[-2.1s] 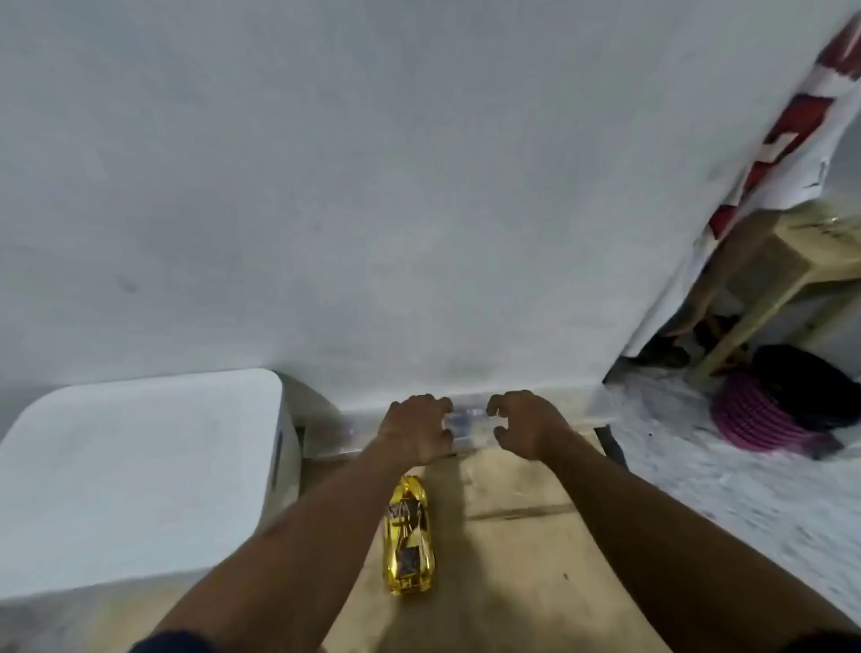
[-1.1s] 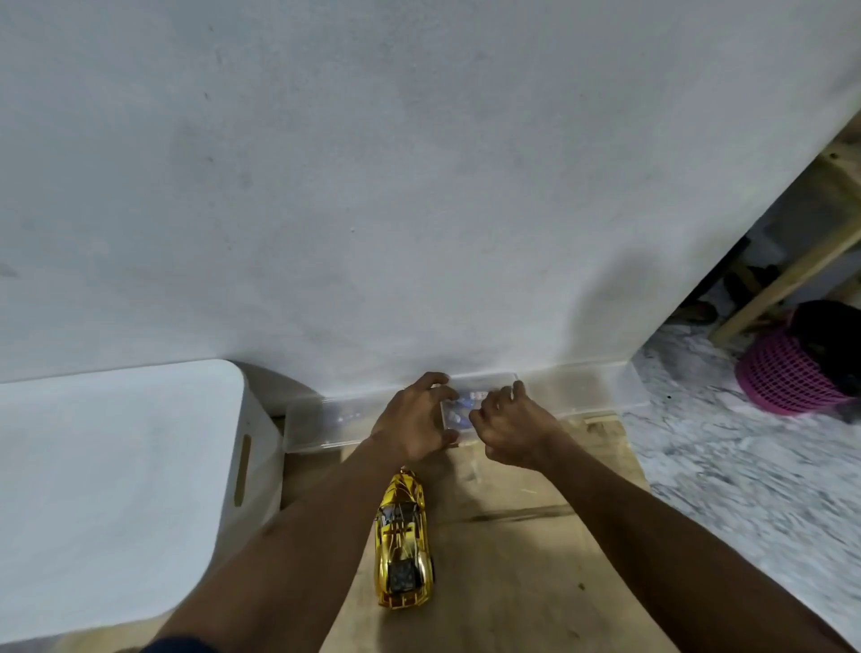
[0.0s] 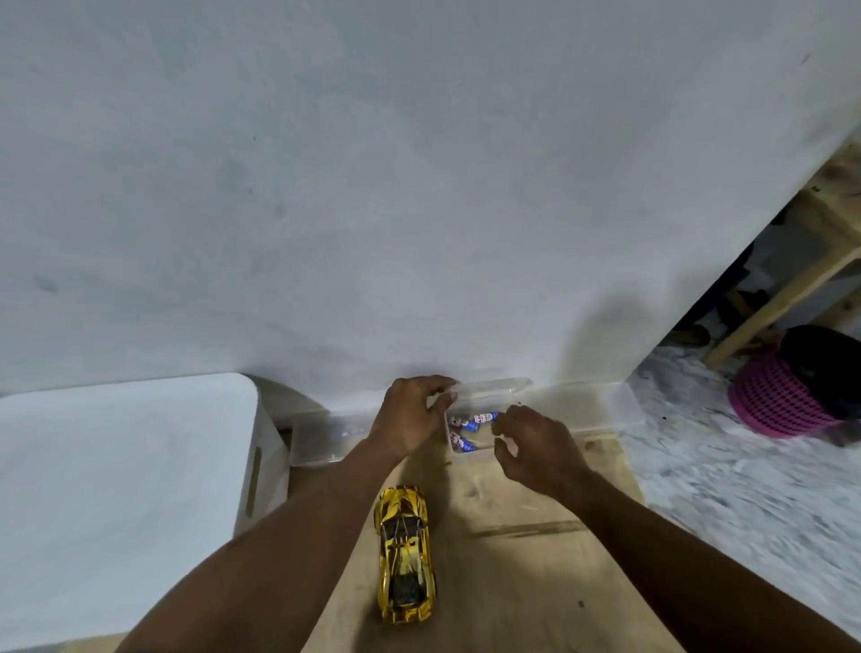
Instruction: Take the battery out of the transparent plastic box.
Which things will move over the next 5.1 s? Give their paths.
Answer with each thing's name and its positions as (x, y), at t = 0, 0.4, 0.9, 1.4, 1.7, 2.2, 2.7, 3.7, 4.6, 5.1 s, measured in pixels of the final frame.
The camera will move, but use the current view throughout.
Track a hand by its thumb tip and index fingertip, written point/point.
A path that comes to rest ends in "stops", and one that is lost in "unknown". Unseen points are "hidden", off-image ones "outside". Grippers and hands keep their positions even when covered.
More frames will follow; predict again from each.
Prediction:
blue and white battery: (483, 419) (479, 420) (482, 416) (463, 418) (458, 423) (460, 420) (485, 490) (485, 494) (445, 604) (445, 604)
left hand: (453, 391)/(456, 384) (454, 395)/(468, 381) (453, 390)/(464, 378) (451, 393)/(464, 381) (452, 391)/(460, 381) (450, 395)/(462, 383) (451, 396)/(456, 384) (445, 411)/(451, 396) (450, 449)/(455, 431) (446, 468)/(450, 433)
right hand: (504, 445)/(499, 434) (501, 426)/(494, 413) (486, 424)/(483, 415) (454, 439)/(461, 434) (452, 436)/(460, 422) (456, 431)/(458, 431) (482, 494)/(478, 488) (476, 487)/(487, 486) (481, 467)/(474, 438) (480, 471)/(473, 436)

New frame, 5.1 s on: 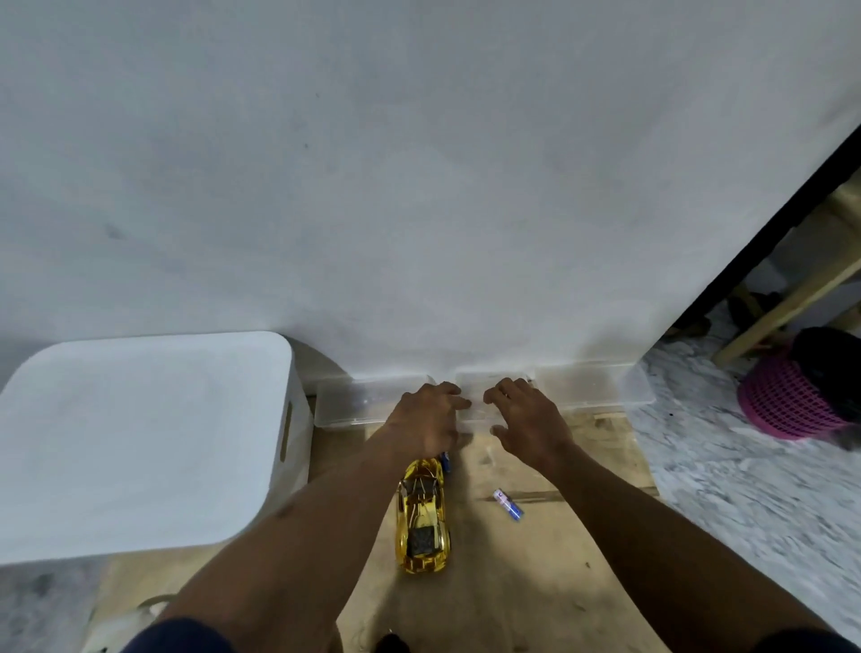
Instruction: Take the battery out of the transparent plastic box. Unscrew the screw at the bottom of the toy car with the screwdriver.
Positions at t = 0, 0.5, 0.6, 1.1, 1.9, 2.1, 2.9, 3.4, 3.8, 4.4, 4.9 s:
clear-handled screwdriver: hidden hidden hidden hidden (368, 406) (371, 405) (403, 426) (413, 434) (417, 434) (481, 417) (470, 441)
long transparent plastic box: (363, 401) (363, 401) (363, 401) (374, 398) (360, 402) (358, 394) (355, 409) (359, 414) (365, 411) (293, 480) (293, 480)
left hand: (463, 432)/(467, 401) (359, 434)/(350, 409) (354, 426)/(350, 406) (360, 415)/(362, 380) (345, 373)/(358, 352) (342, 370)/(357, 355) (343, 382)/(358, 367) (350, 425)/(365, 395) (354, 430)/(367, 391) (450, 520)/(417, 463) (450, 516)/(419, 462)
right hand: (494, 439)/(489, 406) (427, 423)/(420, 408) (408, 424)/(401, 404) (404, 431)/(397, 401) (405, 415)/(397, 409) (393, 397)/(389, 389) (415, 419)/(398, 396) (422, 421)/(414, 401) (422, 428)/(411, 401) (484, 438)/(493, 429) (467, 456)/(476, 446)

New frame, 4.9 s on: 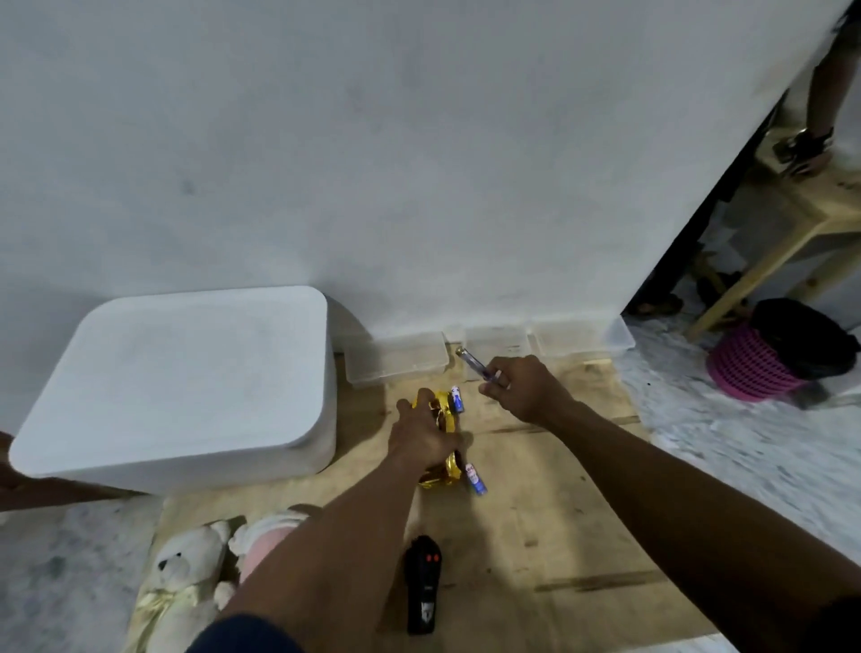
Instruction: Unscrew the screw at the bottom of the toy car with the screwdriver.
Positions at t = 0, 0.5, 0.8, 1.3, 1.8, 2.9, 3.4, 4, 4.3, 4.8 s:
gold toy car: (439, 439) (416, 437) (427, 418) (411, 411) (420, 410) (414, 402) stops
clear-handled screwdriver: (484, 372) (468, 361) (468, 321) (441, 300) (437, 307) (424, 302) (421, 296) (420, 291) (419, 296) (412, 296)
left hand: (468, 438)/(437, 399) (440, 410)/(424, 391) (419, 395)/(427, 365) (409, 386)/(415, 367) (412, 383)/(421, 366) (406, 380)/(413, 359) (404, 379)/(414, 359) (400, 373)/(410, 354) (402, 377)/(411, 356) (402, 380)/(411, 361)
right hand: (481, 386)/(488, 379) (467, 377)/(473, 373) (461, 335)/(464, 333) (433, 315)/(434, 285) (431, 319)/(429, 294) (424, 313)/(415, 282) (423, 310)/(407, 274) (419, 305)/(410, 266) (418, 310)/(405, 273) (417, 313)/(407, 240)

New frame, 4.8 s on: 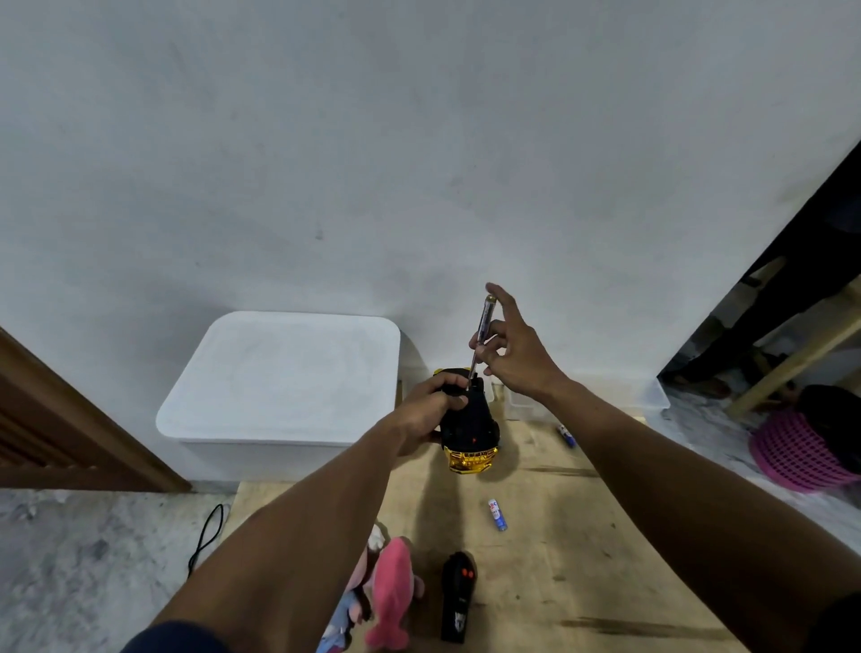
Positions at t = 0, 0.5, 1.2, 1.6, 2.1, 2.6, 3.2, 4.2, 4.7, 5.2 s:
left hand: (461, 404)/(471, 389) (461, 395)/(465, 378) (460, 400)/(461, 381) (464, 401)/(465, 383) (460, 394)/(466, 375) stops
right hand: (482, 349)/(482, 290) (475, 324)/(479, 300) (475, 324)/(478, 301) (469, 325)/(463, 295) (481, 309)/(480, 277) (476, 312)/(476, 281) (480, 309)/(478, 274) (470, 308)/(471, 280) (458, 312)/(481, 295) (458, 312)/(473, 292)

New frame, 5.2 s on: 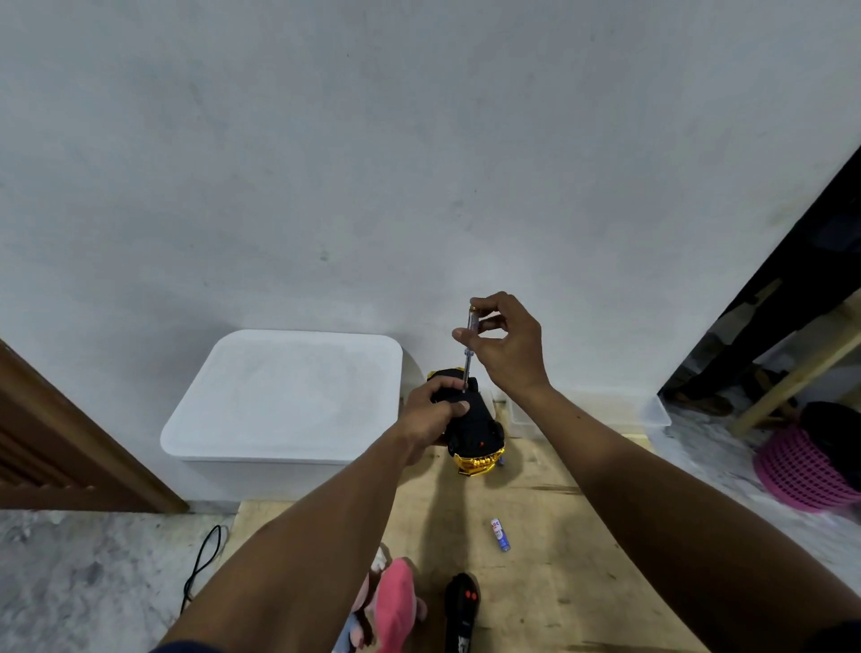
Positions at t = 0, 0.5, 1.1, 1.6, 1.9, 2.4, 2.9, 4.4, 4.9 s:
right hand: (460, 331)/(474, 311) (464, 330)/(470, 310) (461, 325)/(467, 301) (466, 320)/(460, 298) (470, 321)/(466, 295) (464, 322)/(460, 294) (456, 320)/(455, 295) (460, 319)/(460, 277) (450, 324)/(451, 297)

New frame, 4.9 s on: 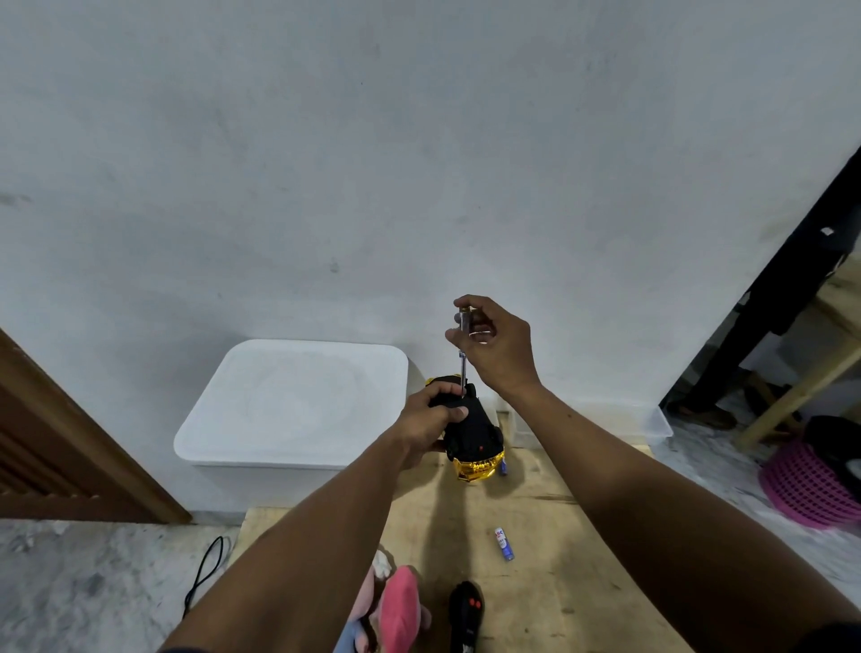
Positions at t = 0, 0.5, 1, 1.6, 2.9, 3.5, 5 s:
right hand: (455, 333)/(456, 307) (461, 335)/(458, 310) (462, 332)/(463, 314) (469, 326)/(463, 304) (475, 335)/(473, 304) (471, 330)/(473, 302) (481, 326)/(477, 295)

